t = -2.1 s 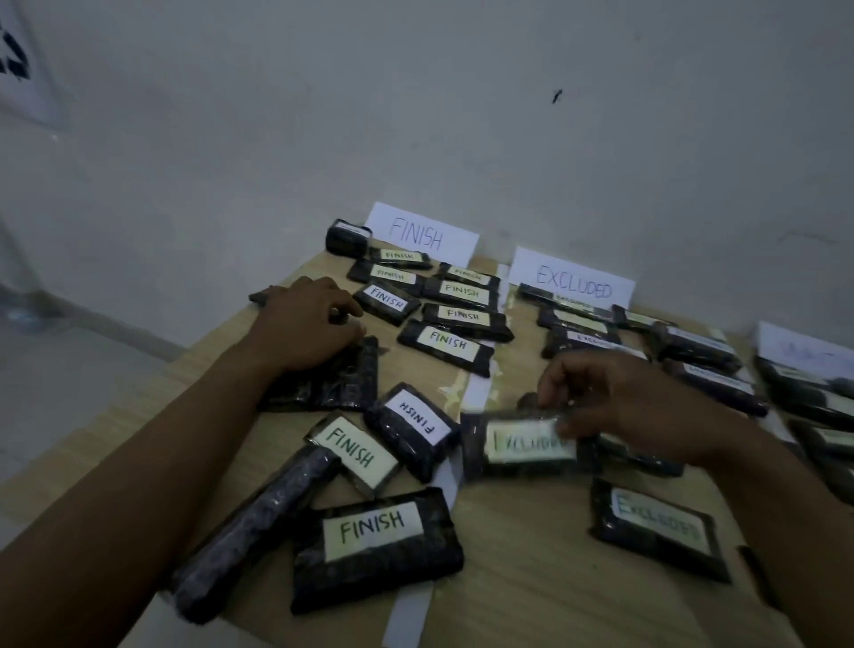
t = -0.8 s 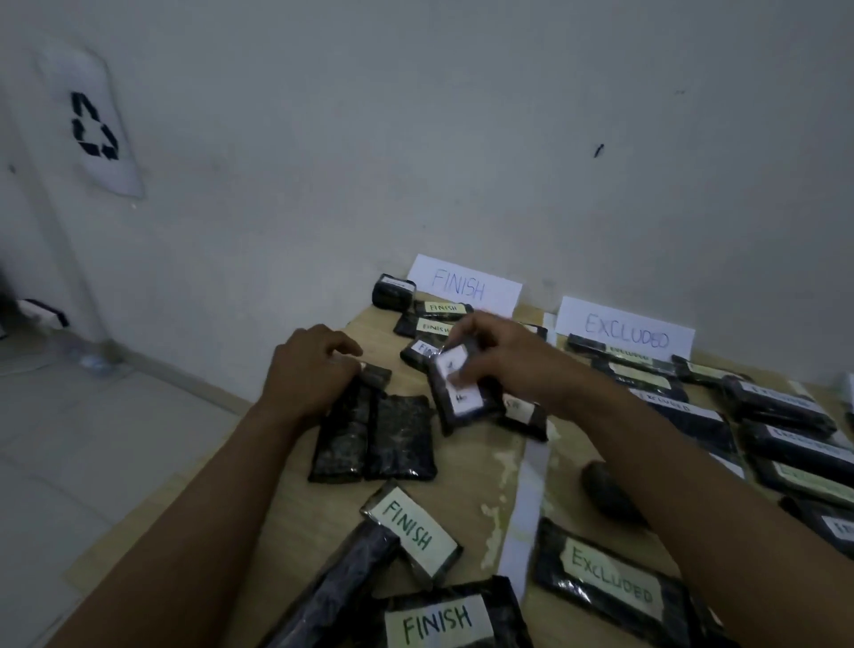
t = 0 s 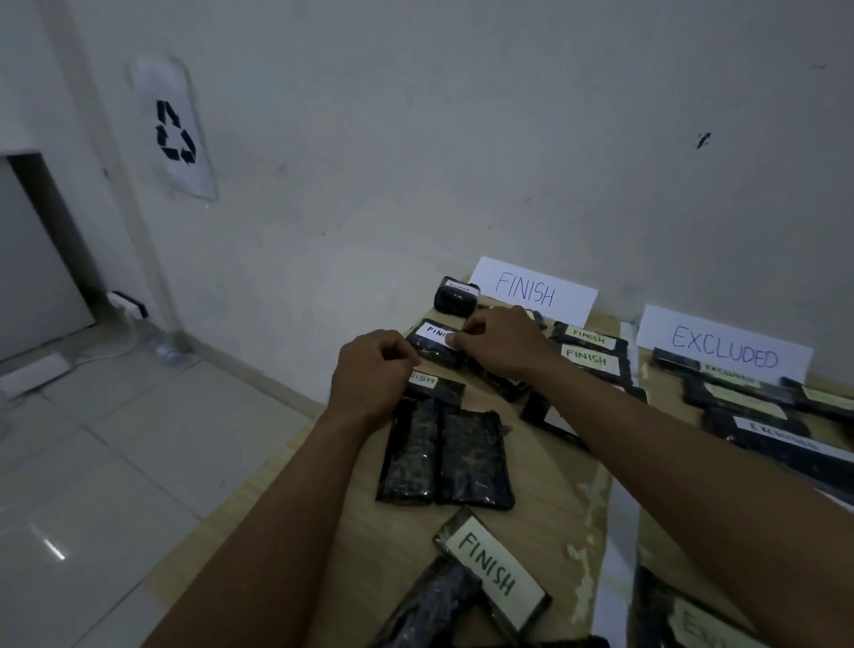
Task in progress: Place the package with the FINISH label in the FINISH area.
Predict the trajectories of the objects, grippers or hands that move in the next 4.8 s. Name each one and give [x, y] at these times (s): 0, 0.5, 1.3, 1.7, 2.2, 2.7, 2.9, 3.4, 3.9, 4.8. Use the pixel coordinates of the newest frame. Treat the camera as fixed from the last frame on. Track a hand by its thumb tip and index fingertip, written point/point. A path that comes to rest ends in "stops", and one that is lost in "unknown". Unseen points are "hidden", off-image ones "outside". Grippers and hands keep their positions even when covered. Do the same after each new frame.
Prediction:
thin black package with yellow FINISH label: [432, 386] [430, 382] [459, 400] stops
wide black package with pale FINISH label: [474, 457] [474, 457] [484, 464] [503, 483] [495, 424] [540, 426] [530, 425] [537, 477] [525, 492] [539, 501]
oblong black package with white FINISH label: [410, 452] [410, 452] [410, 452] [410, 452] [410, 452] [410, 452] [410, 452] [410, 452] [410, 452] [394, 434]
left hand: [404, 366]/[421, 364] [390, 365]/[411, 351] [447, 386]/[449, 373] [439, 380]/[446, 372] [444, 381]/[448, 376] [442, 382]/[447, 378] [441, 382]/[444, 375] [441, 380]/[447, 377] [441, 385]/[444, 382] [367, 345]/[379, 350]
right hand: [445, 334]/[459, 338] [441, 388]/[441, 373] [472, 511]/[462, 422] [499, 533]/[472, 468] [503, 465]/[479, 432] [553, 430]/[564, 401] [563, 453]/[553, 400] [535, 496]/[540, 456] [520, 510]/[519, 460] [388, 462]/[415, 431]

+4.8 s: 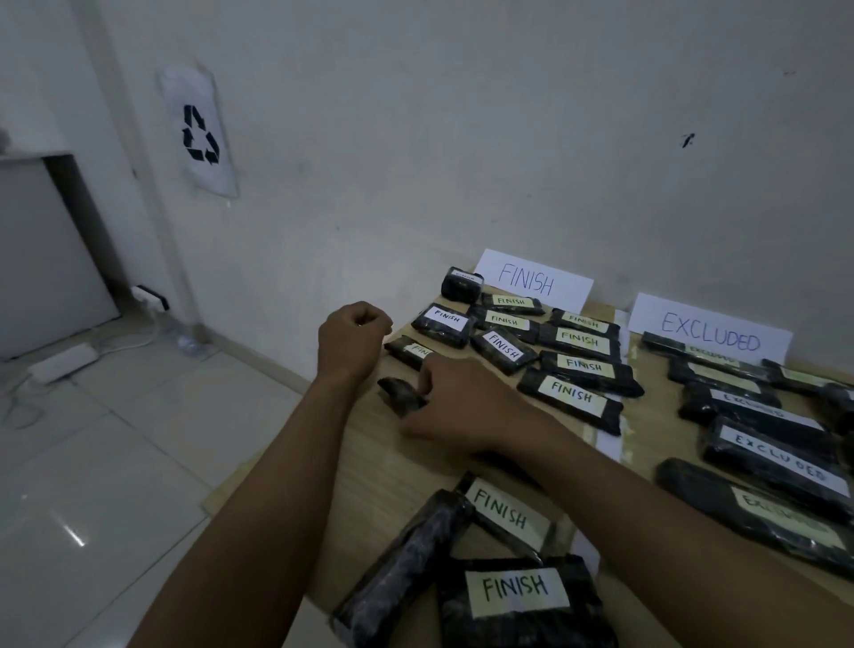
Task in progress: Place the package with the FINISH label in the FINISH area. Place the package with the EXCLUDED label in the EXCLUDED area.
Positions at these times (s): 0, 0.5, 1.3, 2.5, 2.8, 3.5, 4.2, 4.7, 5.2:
oblong black package with white FINISH label: [404, 398] [445, 359] [391, 394] [415, 405] stops
long black package with white EXCLUDED label: [403, 565] [403, 565] [403, 565] [396, 548] [441, 433] [470, 449] outside outside outside
large black package with yellow FINISH label: [520, 601] [520, 601] [520, 601] [520, 601] [520, 601] [520, 601] [520, 601] [520, 601] [463, 583]
left hand: [381, 322]/[392, 326] [382, 325]/[392, 330] [362, 318]/[371, 320] [387, 423]/[401, 418] [390, 423]/[398, 418] [452, 455]/[444, 426] [739, 534]/[715, 519] [664, 498]/[662, 499] outside/[541, 592]
right hand: [400, 415]/[423, 391] [467, 368]/[456, 345] [412, 376]/[402, 372] [434, 516]/[407, 496] [494, 387]/[469, 428] [488, 447]/[481, 423] outside outside/[740, 599] [623, 599]/[610, 549]

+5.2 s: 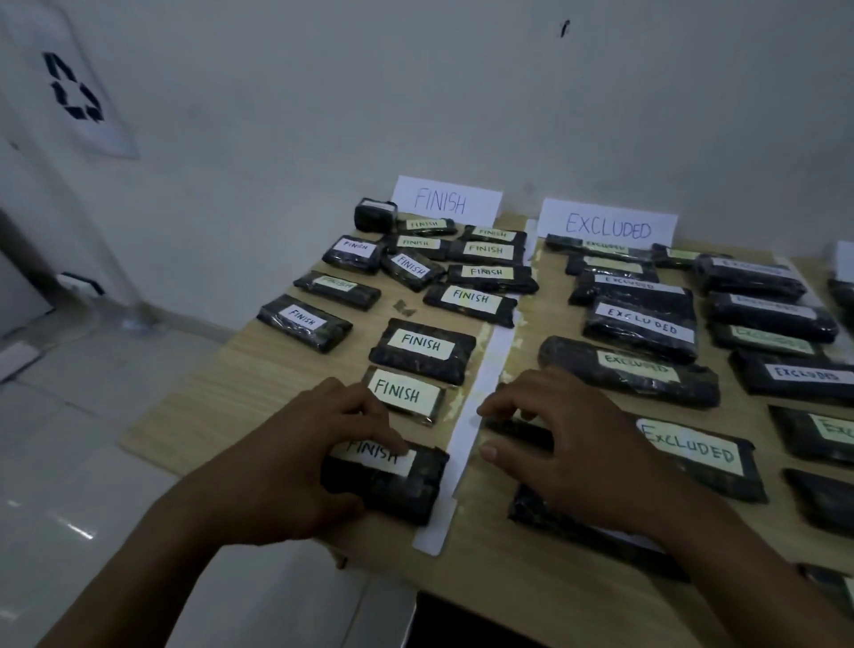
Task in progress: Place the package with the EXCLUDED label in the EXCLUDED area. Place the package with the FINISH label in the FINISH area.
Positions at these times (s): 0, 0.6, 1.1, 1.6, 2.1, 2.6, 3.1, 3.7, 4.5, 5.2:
left hand: [372, 501]/[411, 451] [349, 293]/[345, 287] [319, 309]/[311, 313] [339, 294]/[341, 268] [339, 294]/[342, 279] [331, 296]/[332, 277] [327, 289]/[329, 278] [331, 290]/[328, 277] [333, 300]/[338, 282] [446, 307]/[453, 304]
right hand: [475, 443]/[471, 409] [471, 345]/[470, 332] [458, 306]/[460, 286] [405, 268]/[436, 272] [377, 259]/[389, 239] [376, 235]/[377, 218] [420, 245]/[427, 237] [443, 223]/[438, 232] [435, 287]/[432, 279] [562, 284]/[556, 265]

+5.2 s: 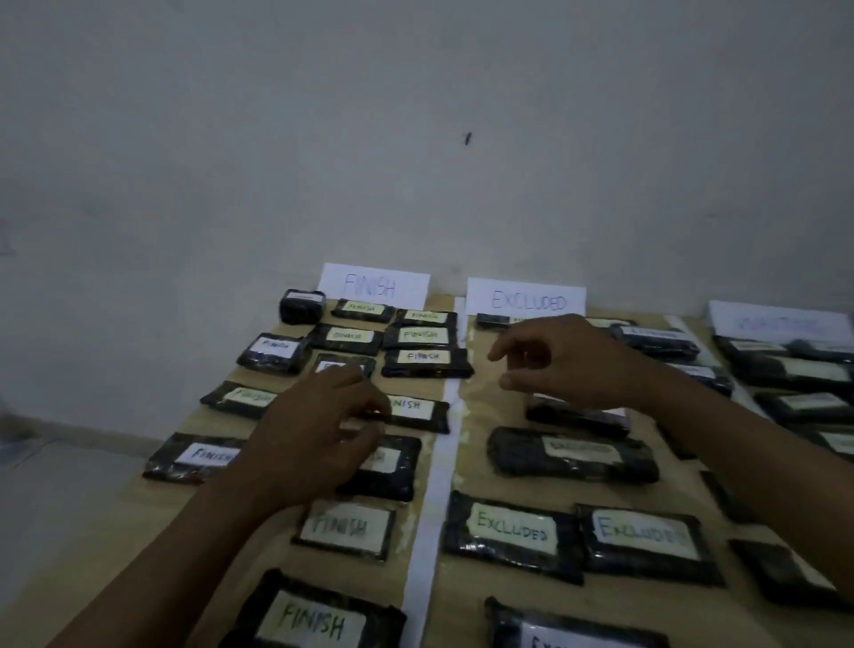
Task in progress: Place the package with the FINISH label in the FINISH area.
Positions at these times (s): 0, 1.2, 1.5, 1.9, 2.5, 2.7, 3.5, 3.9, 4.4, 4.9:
left hand: [384, 421]/[392, 413] [584, 378]/[582, 357] [559, 379]/[552, 373] [592, 403]/[579, 389] [617, 479]/[622, 443] [638, 459]/[631, 430] [721, 446]/[725, 422] [723, 417]/[706, 401] [715, 393]/[701, 379] [852, 424]/[810, 409]
right hand: [497, 381]/[489, 360] [724, 472]/[713, 443] [727, 473]/[713, 451] [729, 475]/[719, 450] [734, 476]/[724, 451] [739, 475]/[726, 450] [781, 502]/[757, 474] [799, 470]/[778, 442] [813, 478]/[745, 440] outside

